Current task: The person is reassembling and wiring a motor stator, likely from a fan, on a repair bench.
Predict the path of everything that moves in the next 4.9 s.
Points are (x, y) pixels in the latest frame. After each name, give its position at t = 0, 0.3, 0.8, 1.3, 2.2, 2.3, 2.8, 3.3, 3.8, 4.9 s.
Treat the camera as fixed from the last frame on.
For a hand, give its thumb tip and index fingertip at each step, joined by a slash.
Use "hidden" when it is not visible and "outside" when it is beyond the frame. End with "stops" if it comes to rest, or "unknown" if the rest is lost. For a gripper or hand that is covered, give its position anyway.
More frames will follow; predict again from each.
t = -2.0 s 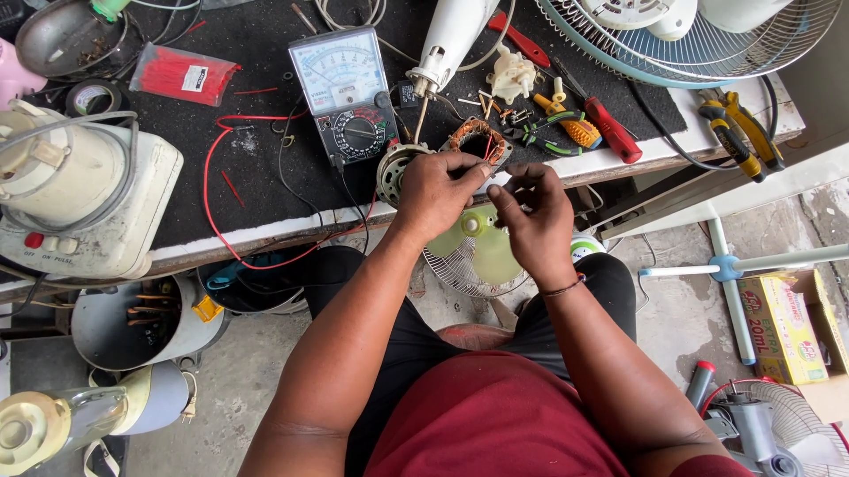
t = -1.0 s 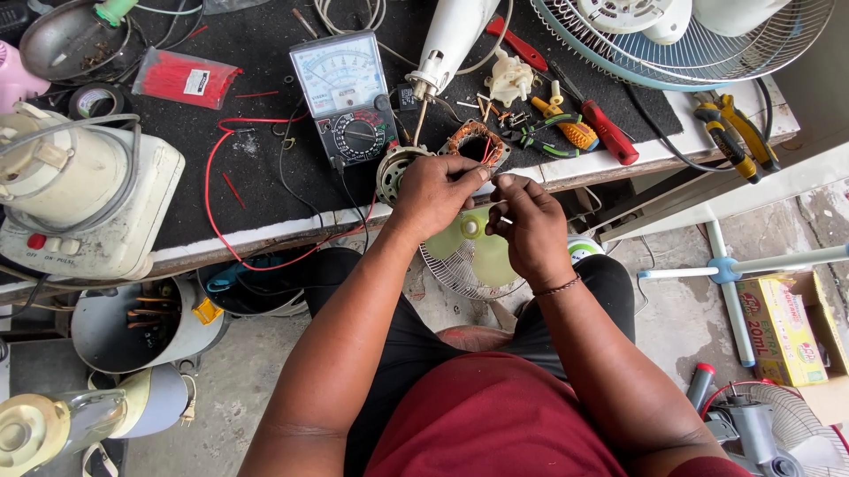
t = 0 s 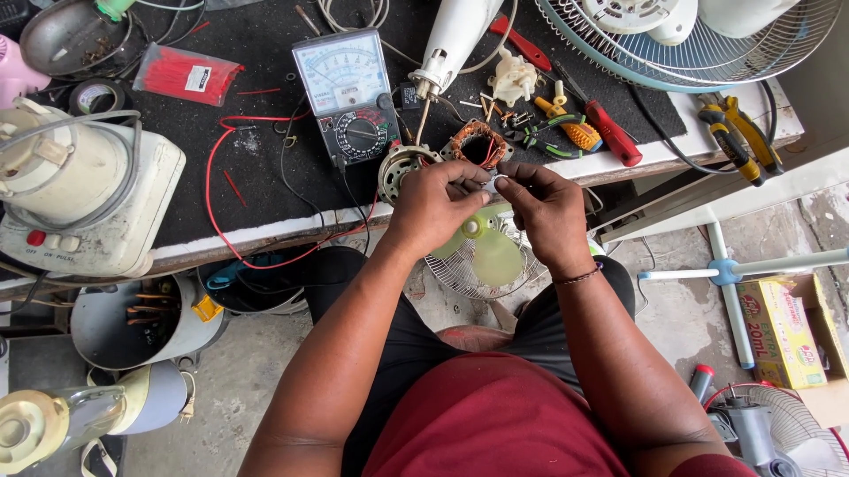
red multimeter test lead: (261, 118) (261, 118) (261, 118) (261, 118) (261, 118) (261, 118) (261, 118) (261, 118) (230, 127) (424, 305)
black multimeter test lead: (287, 135) (287, 135) (287, 135) (287, 135) (287, 135) (287, 135) (287, 135) (287, 135) (287, 135) (403, 309)
left hand: (485, 202)/(489, 182) (477, 192)/(486, 179) (474, 193)/(483, 181) (469, 189)/(478, 182) (486, 186)/(492, 172) (487, 185)/(494, 171) (489, 185)/(492, 176) (432, 194)/(438, 171) (209, 131)/(211, 116) (421, 358)/(415, 319)
right hand: (503, 183)/(506, 172) (506, 179)/(508, 168) (497, 183)/(502, 171) (496, 184)/(499, 176) (501, 177)/(508, 172) (500, 179)/(507, 174) (499, 179)/(504, 173) (536, 198)/(539, 189) (563, 259)/(565, 253) (498, 334)/(463, 312)

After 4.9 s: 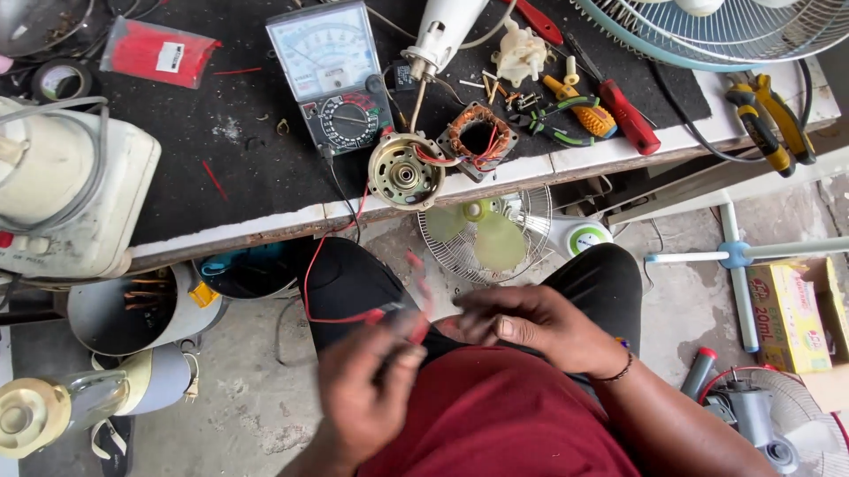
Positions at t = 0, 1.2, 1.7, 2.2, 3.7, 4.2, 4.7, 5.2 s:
red multimeter test lead: (417, 302) (504, 289) (557, 258) (565, 262) (510, 186) (503, 184) (504, 184) (520, 182)
black multimeter test lead: (387, 315) (487, 309) (466, 232) (472, 200) (458, 189) stops
left hand: (415, 354)/(409, 314) (482, 330)/(487, 284) (461, 242)/(468, 223) (474, 199)/(495, 161) (452, 201)/(475, 165) stops
right hand: (497, 328)/(461, 302) (505, 321)/(500, 297) (554, 266)/(539, 253) (573, 256)/(549, 238) (498, 183)/(504, 156) (499, 182)/(501, 162) (501, 183)/(501, 161) (514, 183)/(517, 165)

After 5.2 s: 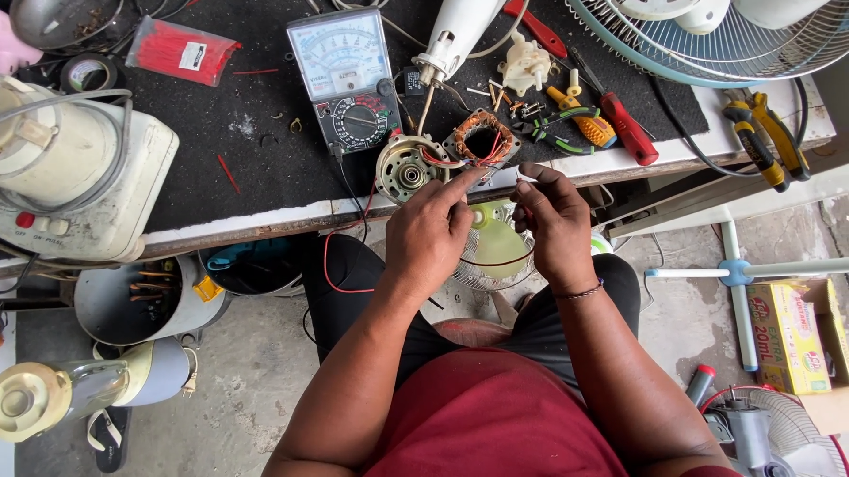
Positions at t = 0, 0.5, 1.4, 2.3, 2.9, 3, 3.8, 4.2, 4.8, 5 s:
red multimeter test lead: (528, 186) (519, 183) (516, 179) (528, 158) (523, 157) (523, 157) (522, 158) (532, 150) (520, 150) (519, 150)
right hand: (522, 186)/(526, 169) (512, 184)/(519, 161) (513, 183)/(516, 164) (519, 164)/(521, 140) (515, 164)/(514, 147) (514, 164)/(513, 147) (516, 163)/(513, 149) (528, 152)/(529, 139) (515, 159)/(510, 142) (515, 161)/(511, 143)

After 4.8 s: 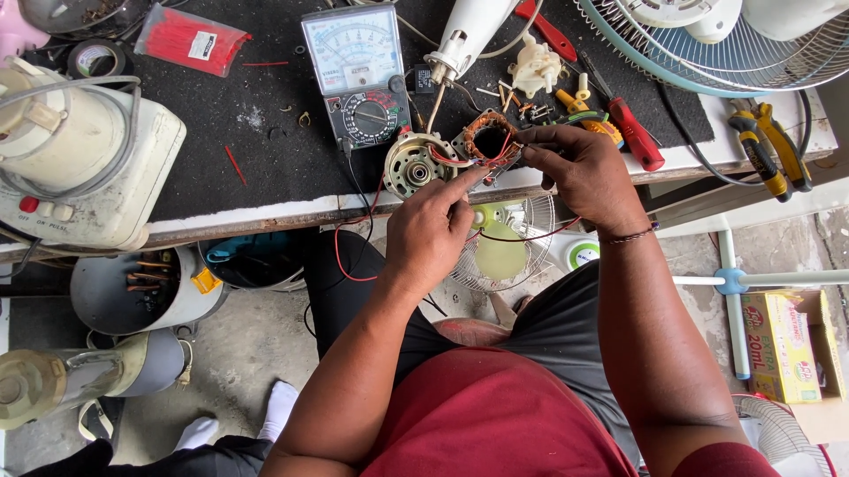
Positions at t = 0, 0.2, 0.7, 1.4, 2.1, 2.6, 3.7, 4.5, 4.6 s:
red multimeter test lead: (533, 147) (532, 147) (531, 149) (535, 137) (529, 137) (531, 137) (534, 184) (527, 180) (526, 180)
right hand: (527, 157)/(523, 139) (528, 158)/(524, 140) (526, 158)/(524, 143) (526, 149)/(528, 131) (524, 147)/(519, 129) (525, 147)/(520, 131) (523, 190)/(526, 171) stops

